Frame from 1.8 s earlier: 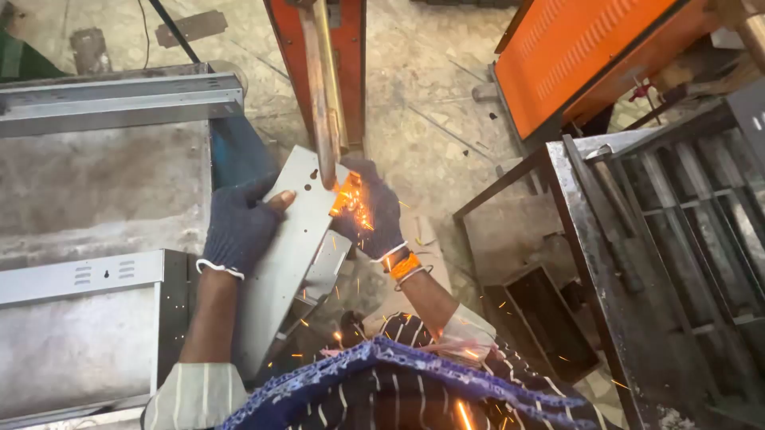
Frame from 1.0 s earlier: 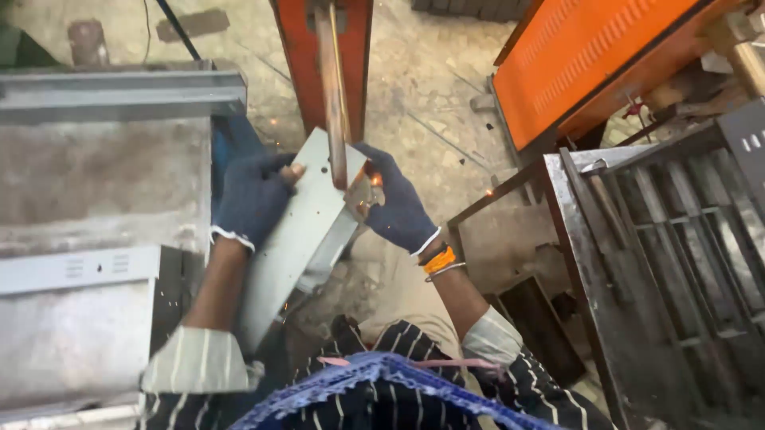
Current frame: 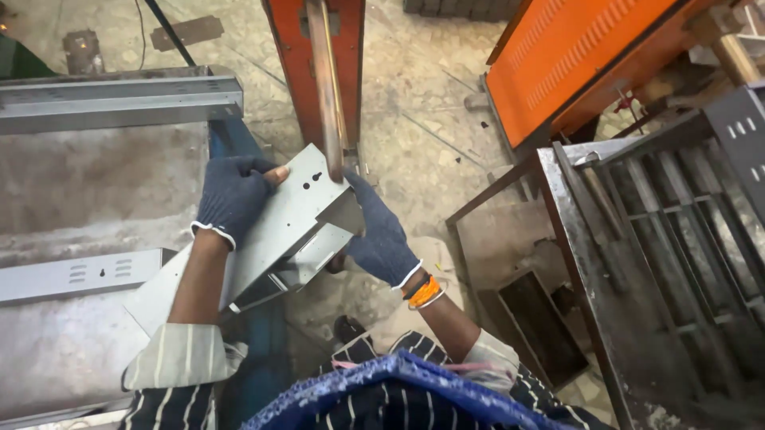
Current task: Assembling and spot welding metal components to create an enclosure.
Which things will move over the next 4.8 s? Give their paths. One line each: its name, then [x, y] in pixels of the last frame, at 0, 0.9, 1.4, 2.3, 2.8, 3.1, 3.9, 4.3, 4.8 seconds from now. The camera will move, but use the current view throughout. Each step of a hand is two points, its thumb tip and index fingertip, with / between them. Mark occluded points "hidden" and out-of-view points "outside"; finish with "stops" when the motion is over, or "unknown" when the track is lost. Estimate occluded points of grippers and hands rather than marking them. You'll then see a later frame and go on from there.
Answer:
grey vented metal enclosure frame: [257, 245] [306, 298] [325, 315] [419, 288] [481, 273] [536, 308] [753, 393] outside outside
small flat metal strip: hidden hidden [400, 225] [485, 213] [511, 177] [531, 177] [524, 194] [527, 220] [542, 225]
left hand: [284, 171]/[278, 172] [284, 218]/[280, 241] [315, 232]/[311, 252] [482, 227]/[466, 238] [502, 192]/[486, 207] [524, 185]/[507, 199] [514, 202]/[514, 219] [521, 224]/[521, 233] [537, 231]/[536, 242]
right hand: [340, 231]/[347, 170] [375, 220]/[366, 204] [419, 232]/[418, 222] [498, 320]/[497, 295] [521, 327]/[536, 328] [565, 344]/[583, 340] [725, 341]/[761, 360] outside [748, 316]/outside

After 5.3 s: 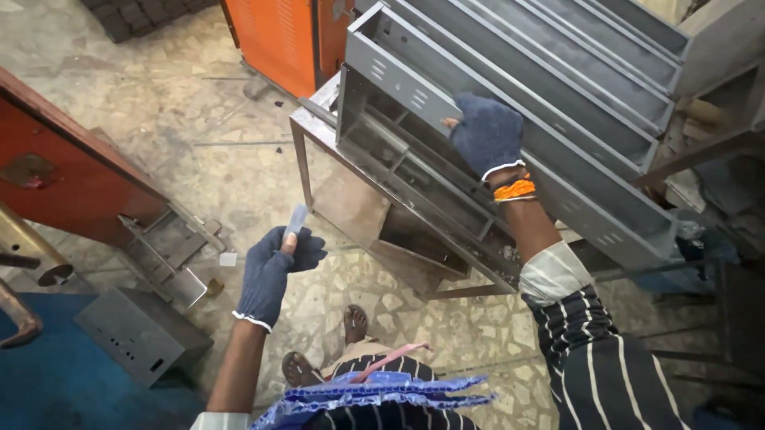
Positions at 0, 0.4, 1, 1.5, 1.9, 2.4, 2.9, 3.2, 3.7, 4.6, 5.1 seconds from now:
grey vented metal enclosure frame: [490, 161] [496, 145] [497, 147] [494, 157] [495, 153] [496, 145] [500, 162] [506, 153] [511, 145] [515, 144] [507, 154]
small flat metal strip: [295, 222] [289, 227] [298, 222] [304, 219] [307, 218] [304, 215] [284, 240] [291, 237] [297, 240] [298, 244] [289, 245]
left hand: [290, 235]/[307, 235] [285, 240]/[302, 239] [294, 235]/[310, 234] [299, 232]/[314, 231] [303, 230]/[319, 230] [299, 227]/[315, 227] [281, 251]/[297, 250] [288, 248]/[303, 247] [295, 251]/[309, 249] [295, 254]/[310, 253] [286, 256]/[301, 254]
right hand: [440, 121]/[457, 105] [451, 108]/[473, 93] [450, 124]/[469, 97] [446, 139]/[463, 111] [437, 135]/[452, 94] [390, 186]/[396, 160] [384, 172]/[387, 164] [382, 171]/[385, 165] [378, 177]/[384, 165] [397, 201]/[392, 186] [366, 196]/[362, 178]

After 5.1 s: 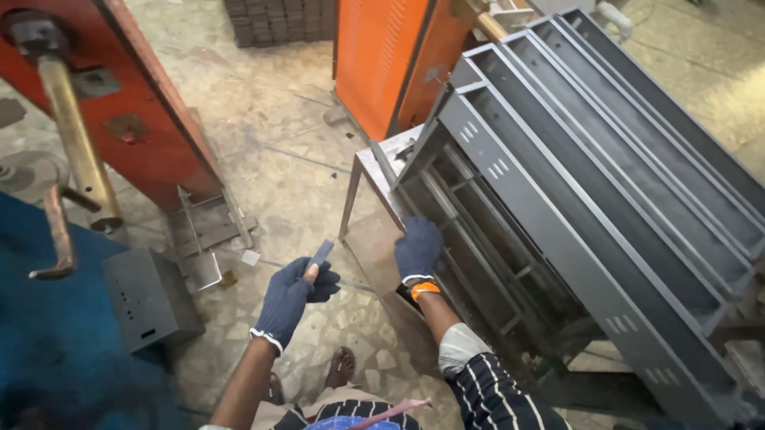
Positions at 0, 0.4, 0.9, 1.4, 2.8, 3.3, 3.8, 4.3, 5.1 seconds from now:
grey vented metal enclosure frame: hidden outside outside outside [322, 306] [392, 296] [399, 297] [396, 296] [392, 296]
small flat metal strip: [319, 256] [250, 267] [96, 362] outside [272, 246] [326, 199] hidden hidden hidden
left hand: [314, 265]/[326, 268] [245, 280]/[259, 278] [83, 373]/[105, 378] outside [276, 253]/[298, 270] [337, 237]/[341, 195] [360, 235]/[358, 190] [358, 238]/[347, 191] [345, 231]/[345, 196]
right hand: [402, 237]/[403, 220] [281, 230]/[277, 235] [108, 355]/[119, 344] [153, 347]/[158, 336] [345, 272]/[329, 242] [399, 269]/[382, 241] [412, 256]/[395, 232] [411, 259]/[393, 235] [405, 261]/[390, 237]

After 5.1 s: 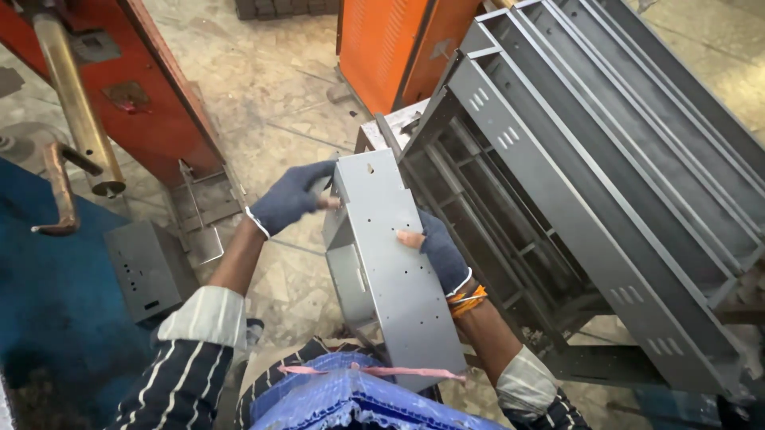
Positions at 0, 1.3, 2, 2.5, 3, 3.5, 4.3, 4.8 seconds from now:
grey vented metal enclosure frame: [388, 269] [347, 277] [216, 320] [173, 311] [163, 307] [150, 310] [140, 312] [127, 314]
small flat metal strip: hidden [243, 228] [44, 349] [24, 337] [10, 274] [11, 266] hidden hidden
left hand: [341, 205]/[342, 169] [249, 239]/[239, 203] [50, 354]/[49, 348] [26, 343]/[27, 330] [4, 288]/[3, 269] [8, 266]/[5, 251] [25, 249]/[32, 230] [52, 283]/[12, 238]
right hand: [402, 236]/[388, 212] [346, 246]/[330, 228] [194, 305]/[185, 281] [140, 276]/[135, 264] [138, 272]/[136, 262] [134, 280]/[136, 270] [87, 313]/[98, 218] [95, 323]/[29, 235]

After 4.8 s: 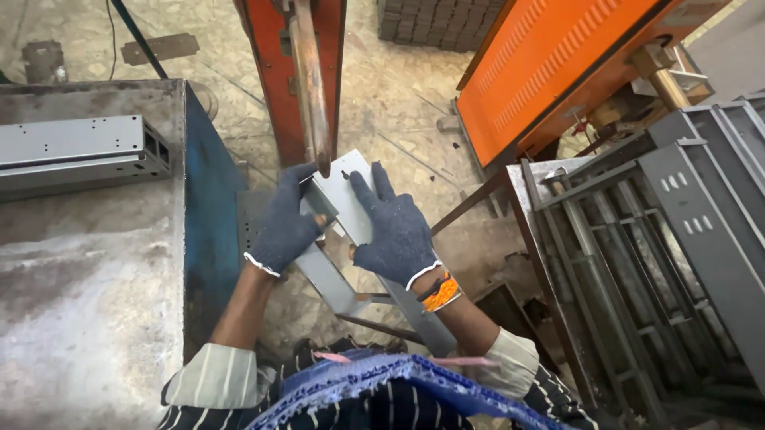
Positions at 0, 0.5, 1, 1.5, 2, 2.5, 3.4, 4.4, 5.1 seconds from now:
left hand: [324, 213]/[314, 170] [341, 197]/[311, 168] [330, 190]/[305, 178] [333, 186]/[306, 179] [328, 182]/[304, 177] [331, 182]/[309, 176] [347, 188]/[312, 176] [344, 187]/[311, 176] [335, 177]/[309, 170]

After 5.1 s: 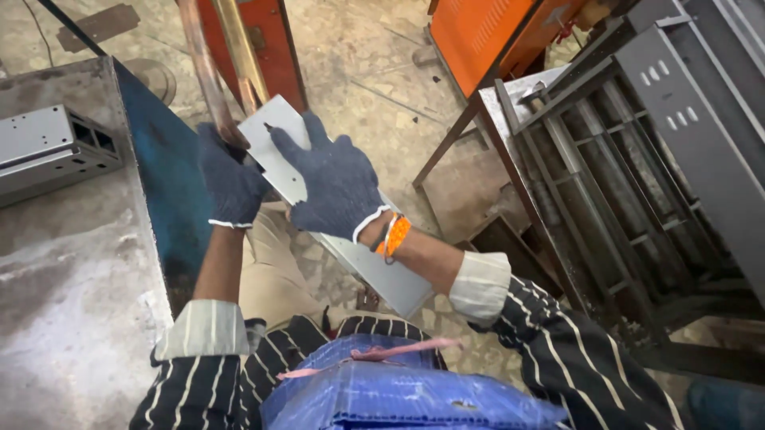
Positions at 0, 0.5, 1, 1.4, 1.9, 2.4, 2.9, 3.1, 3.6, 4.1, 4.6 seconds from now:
grey vented metal enclosure frame: [332, 209] [330, 200] [354, 161] [361, 161] [356, 193] [325, 222] [371, 233] [414, 251] [436, 228] [450, 218] [454, 206]
small flat metal strip: hidden hidden hidden hidden hidden hidden hidden hidden [395, 167] [437, 146] [442, 144]
left hand: [266, 138]/[235, 136] [248, 149]/[219, 132] [301, 169]/[242, 140] [303, 180]/[241, 159] [297, 185]/[245, 152] [279, 192]/[242, 142] [289, 210]/[274, 162] [320, 204]/[323, 180] [376, 176]/[377, 188] [418, 153]/[424, 164] [426, 152]/[427, 159]
right hand: [301, 214]/[272, 132] [295, 208]/[256, 127] [333, 184]/[274, 126] [340, 188]/[274, 140] [334, 211]/[281, 143] [294, 218]/[300, 125] [325, 245]/[326, 155] [365, 252]/[377, 168] [496, 278]/[522, 191] [577, 207]/[608, 186] [641, 188]/[632, 177]

